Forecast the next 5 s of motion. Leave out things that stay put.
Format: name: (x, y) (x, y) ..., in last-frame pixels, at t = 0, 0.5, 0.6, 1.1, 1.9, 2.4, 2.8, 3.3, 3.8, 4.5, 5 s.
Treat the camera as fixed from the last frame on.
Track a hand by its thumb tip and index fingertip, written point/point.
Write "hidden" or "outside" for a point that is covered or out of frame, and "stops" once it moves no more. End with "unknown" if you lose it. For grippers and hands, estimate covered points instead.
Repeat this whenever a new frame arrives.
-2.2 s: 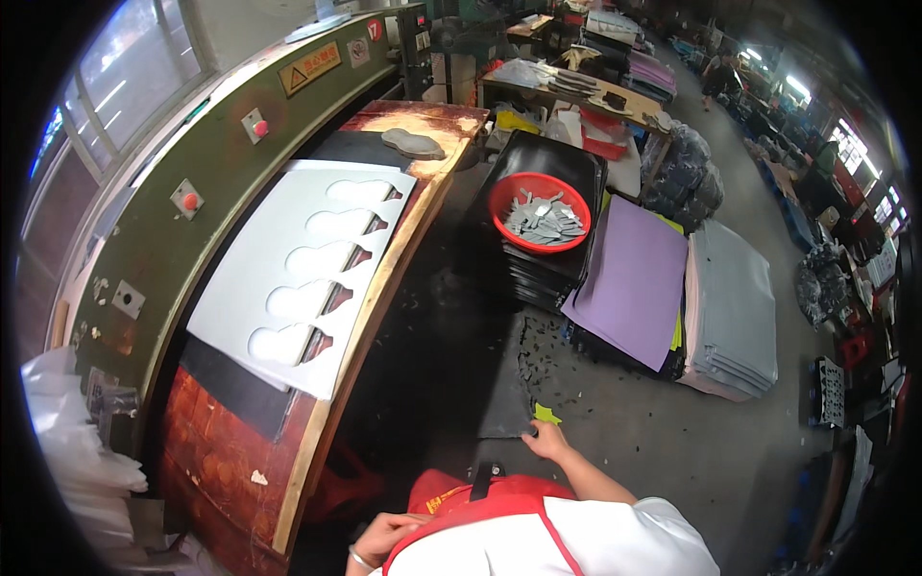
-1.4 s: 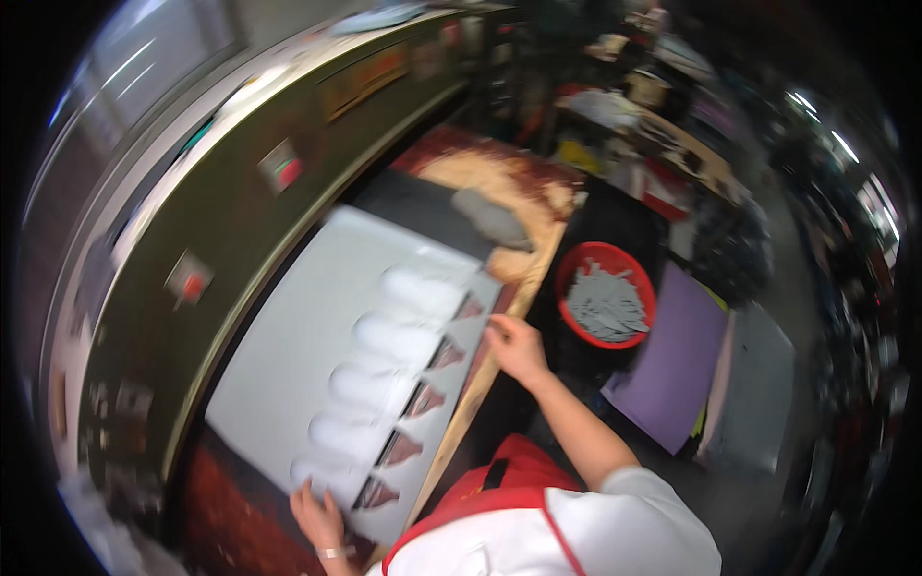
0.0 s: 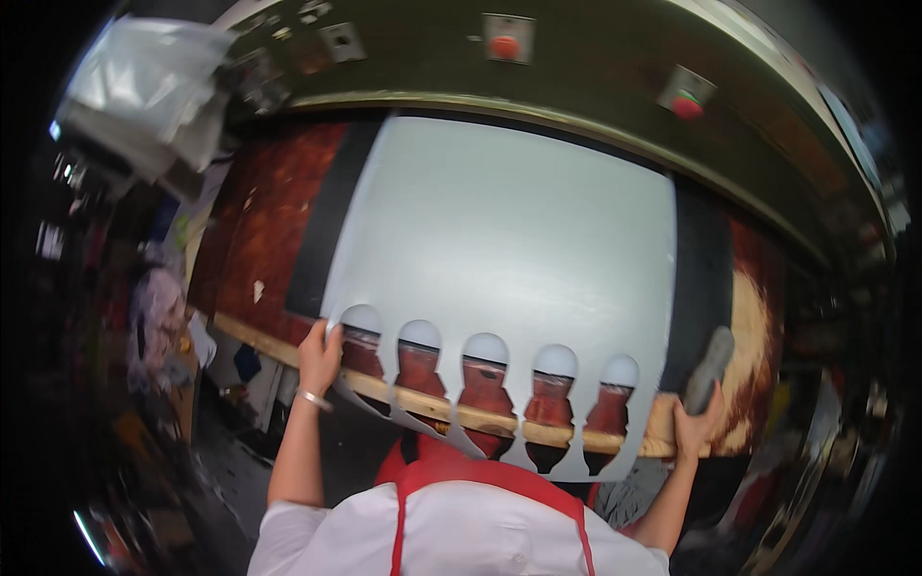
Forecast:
large grey sheet with cut-outs: (504, 274) (494, 246) (510, 241) (500, 250) (511, 207) (496, 189) (428, 169) (405, 227) (508, 250) (522, 208) (521, 201)
grey sole-shaped cutting die: (709, 370) (508, 259) (423, 232) (383, 220) hidden hidden hidden hidden (466, 224) (492, 176) (477, 167)
red-brown wooden sliding cutting board: (483, 281) (483, 281) (483, 281) (483, 281) (430, 172) (348, 182) (293, 209) (268, 241) (392, 249) (445, 202) (478, 180)
left hand: (334, 324)/(332, 324) (370, 267)/(360, 252) (371, 267)/(362, 252) (370, 250)/(368, 235) (382, 189)/(377, 201) (411, 179)/(408, 194) (403, 223)/(394, 233) (381, 278)/(379, 287) (331, 323)/(330, 319) (358, 219)/(357, 220) (365, 165)/(365, 173)
right hand: (680, 403)/(718, 381) (523, 340)/(574, 290) (445, 302)/(485, 250) (413, 270)/(441, 220) (699, 160)/(750, 174) (460, 183)/(488, 134) (316, 283)/(301, 236) (337, 248)/(323, 201) (437, 279)/(472, 218) (743, 115)/(788, 150) (720, 224)/(746, 236)

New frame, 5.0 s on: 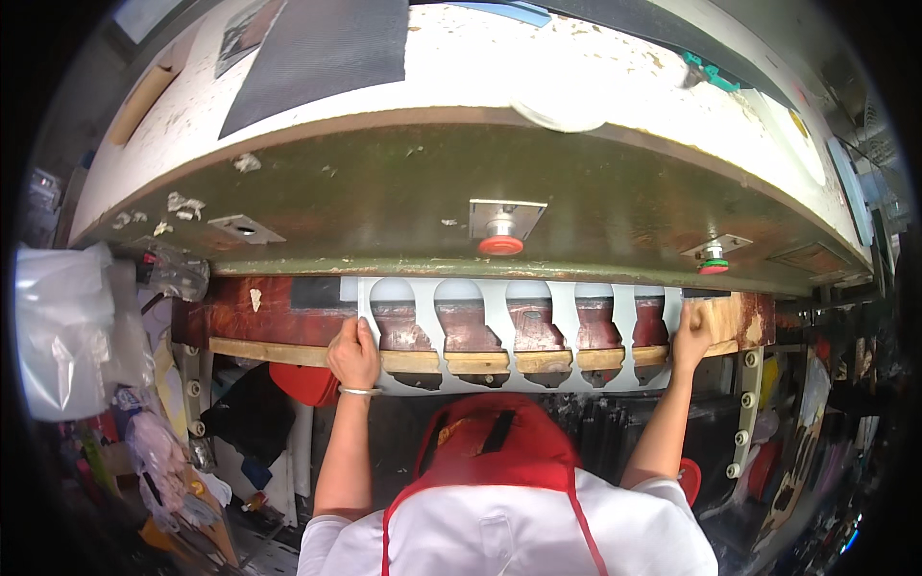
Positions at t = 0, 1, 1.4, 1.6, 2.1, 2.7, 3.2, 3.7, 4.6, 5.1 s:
large grey sheet with cut-outs: (511, 310) (506, 367) (507, 368) (506, 354) (482, 319) (505, 331) (501, 367) (503, 364) (514, 310) (494, 348)
grey sole-shaped cutting die: (482, 319) (475, 390) (512, 387) (529, 353) (529, 353) (529, 353) (530, 384) (579, 354) (571, 331) (567, 322)
red-brown wooden sliding cutting board: (483, 324) (459, 394) (459, 394) (475, 382) (488, 338) (487, 348) (481, 384) (481, 384) (502, 333) (491, 372)
left hand: (362, 322)/(362, 326) (381, 458)/(371, 459) (377, 449)/(365, 448) (370, 416)/(359, 416) (347, 321)/(347, 327) (341, 363)/(343, 371) (361, 453)/(353, 456) (359, 443)/(348, 442) (333, 324)/(334, 337) (336, 402)/(340, 407)
right hand: (686, 297)/(707, 296) (506, 417)/(541, 363) (521, 404)/(561, 366) (603, 332)/(655, 302) (676, 253)/(733, 257) (664, 339)/(679, 333) (532, 406)/(571, 359) (571, 385)/(624, 343) (660, 305)/(670, 305) (611, 375)/(649, 351)

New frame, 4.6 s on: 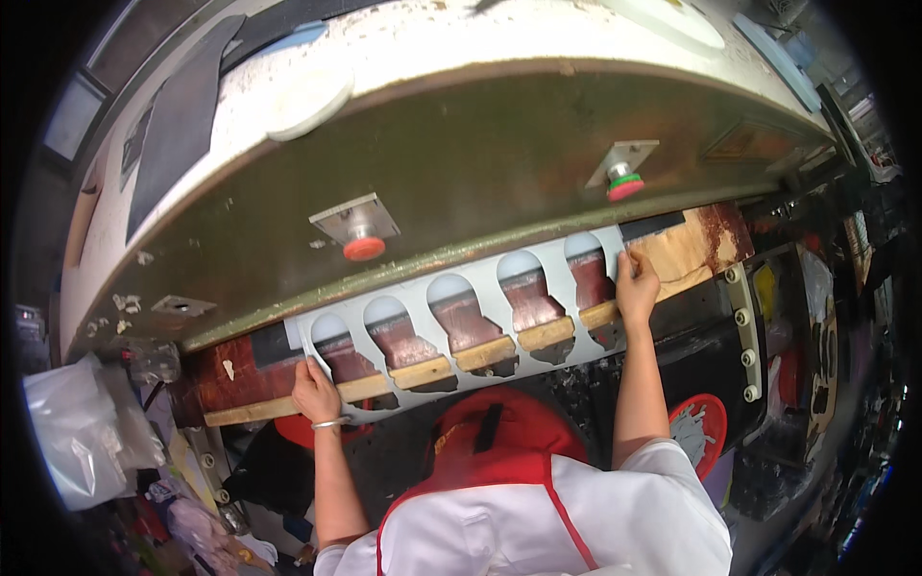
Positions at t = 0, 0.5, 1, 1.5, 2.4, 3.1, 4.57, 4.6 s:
large grey sheet with cut-outs: (468, 295) (466, 333) (472, 348) (465, 330) (444, 289) (456, 348) (511, 359) (509, 359)
grey sole-shaped cutting die: (526, 300) (524, 291) (599, 316) (588, 277) hidden (596, 281) (689, 339) (689, 339)
red-brown wooden sliding cutting board: (468, 320) (466, 361) (478, 376) (470, 345) (425, 303) (452, 308) stops
left hand: (309, 358)/(314, 370) (333, 429)/(340, 433) (364, 477)/(351, 471) (339, 421)/(337, 420) (337, 332)/(335, 344) (371, 409)/(365, 408) (606, 404)/(618, 380) (603, 400)/(611, 375)
right hand: (620, 246)/(633, 243) (586, 331)/(617, 297) (598, 371)/(640, 325) (622, 259)/(663, 228) (646, 244)/(646, 226) (588, 313)/(626, 283) (642, 388)/(614, 373) (639, 391)/(612, 376)

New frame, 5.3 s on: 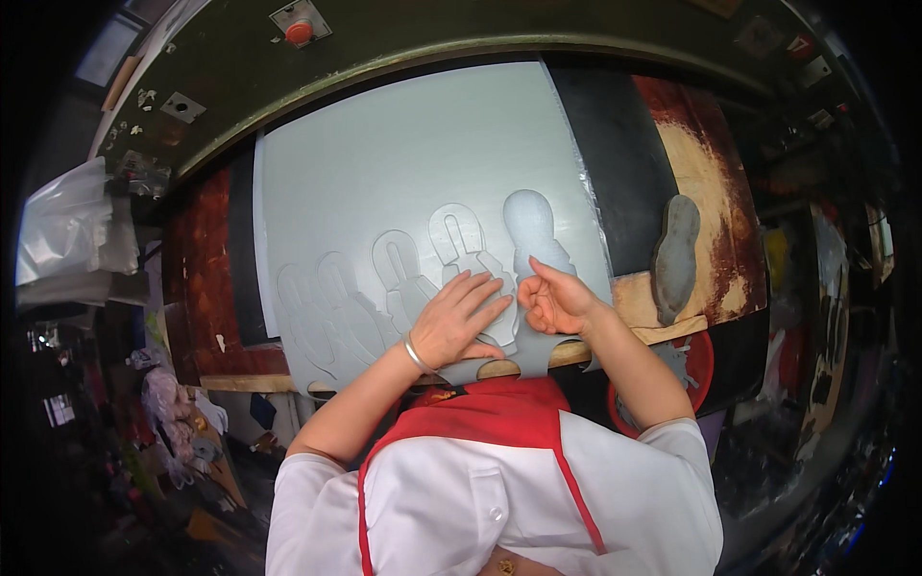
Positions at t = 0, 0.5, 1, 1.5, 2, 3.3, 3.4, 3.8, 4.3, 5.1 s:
large grey sheet with cut-outs: (425, 223) (414, 232) (403, 235) (397, 236) (373, 238) (412, 205) (426, 202) (426, 205) (439, 193) (432, 200)
grey sole-shaped cutting die: (676, 259) (676, 259) (676, 259) (676, 259) (676, 259) (676, 259) (676, 259) (676, 259) (669, 221) (535, 174)
stack of grey sole-shaped cut pieces: (468, 274) (308, 186) (413, 282) (345, 292) (233, 245) hidden hidden hidden hidden hidden
left hand: (492, 345)/(508, 300) (299, 213)/(306, 193) (427, 320)/(426, 299) (337, 321)/(343, 299) (191, 273)/(214, 269) (247, 307)/(239, 288) (250, 306)/(240, 288) (279, 307)/(269, 298) (267, 245)/(259, 245) (277, 250)/(270, 244)
right hand: (534, 256)/(527, 303) (506, 317)/(510, 317) (482, 273)/(486, 319) (405, 319)/(421, 343) (402, 325)/(412, 324) (535, 277)/(546, 271) (567, 278)/(586, 270) (594, 258)/(602, 259) (628, 256)/(660, 238) (502, 232)/(548, 198)

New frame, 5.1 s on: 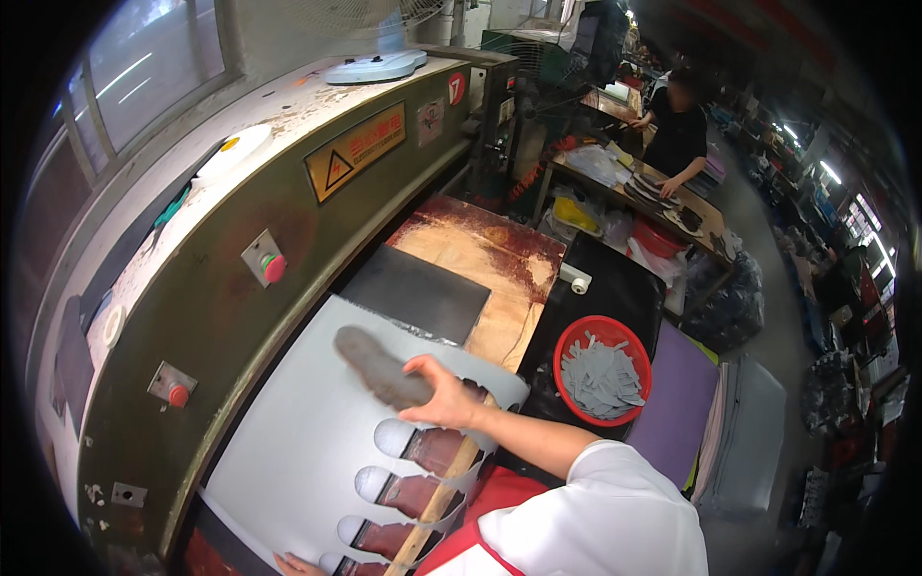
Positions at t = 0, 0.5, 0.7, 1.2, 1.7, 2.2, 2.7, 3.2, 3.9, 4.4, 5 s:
large grey sheet with cut-outs: (346, 439) (347, 443) (346, 447) (332, 452) (322, 462) (313, 441) (312, 433) (294, 413) (305, 451) (292, 446) (279, 426)
grey sole-shaped cutting die: (383, 369) (310, 469) (307, 470) (302, 481) (255, 537) (203, 478) (203, 478) (203, 478) (206, 480) (193, 438) (193, 438)
red-brown wooden sliding cutting board: (367, 410) (367, 410) (367, 410) (367, 410) (367, 410) (337, 482) (325, 453) (323, 397) (264, 495) (256, 486) (258, 428)
left hand: (285, 555)/(275, 555) (298, 553)/(280, 550) (300, 552)/(281, 549) (310, 549)/(290, 544) (313, 546)/(289, 543) (287, 547)/(279, 547) (267, 527)/(274, 537) (257, 552)/(257, 553) outside (277, 562)/(280, 571) (208, 508)/(212, 514)
right hand: (402, 414)/(404, 371) (352, 496)/(327, 464) (352, 493)/(327, 458) (355, 488)/(332, 455) (320, 531)/(288, 502) (286, 291)/(312, 250) (335, 283)/(350, 247) (355, 321)/(364, 312) (276, 511)/(250, 455) (250, 430)/(237, 369) (250, 298)/(273, 247)

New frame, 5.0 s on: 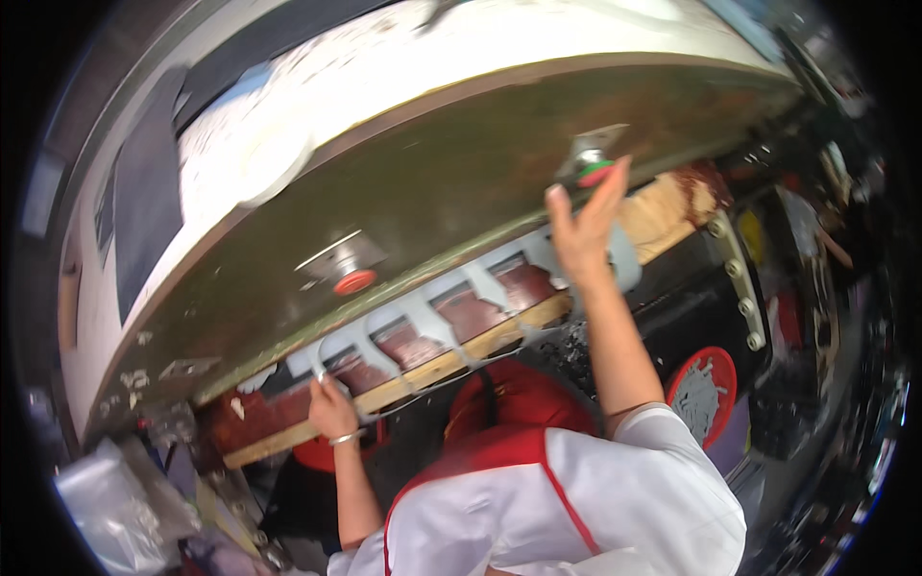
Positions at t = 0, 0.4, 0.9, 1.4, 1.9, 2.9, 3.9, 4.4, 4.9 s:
large grey sheet with cut-outs: (454, 310) (478, 285) (480, 305) (459, 313) (470, 343) (518, 348) (511, 362) (485, 349) (486, 322)
grey sole-shaped cutting die: (405, 356) (405, 356) (405, 356) (472, 280) (478, 300) (478, 300) (581, 303) (582, 260) hidden
red-brown wooden sliding cutting board: (454, 324) (510, 277) (475, 336) (434, 346) (458, 366) (527, 377) (526, 390) (513, 357) (527, 315)
left hand: (326, 381)/(322, 382) (309, 374)/(307, 375) (369, 437)/(359, 436) (382, 447)/(372, 452) (371, 450)/(361, 456) (358, 462)/(366, 471) (424, 509)/(414, 509) (360, 432)/(353, 435) (328, 407)/(320, 407)
right hand: (550, 201)/(615, 170) (479, 304)/(485, 306) (429, 369)/(435, 313) (483, 339)/(498, 270) (555, 219)/(608, 174) (614, 322)/(618, 337) (595, 358)/(636, 294) (630, 168)/(693, 149) (564, 285)/(576, 279)

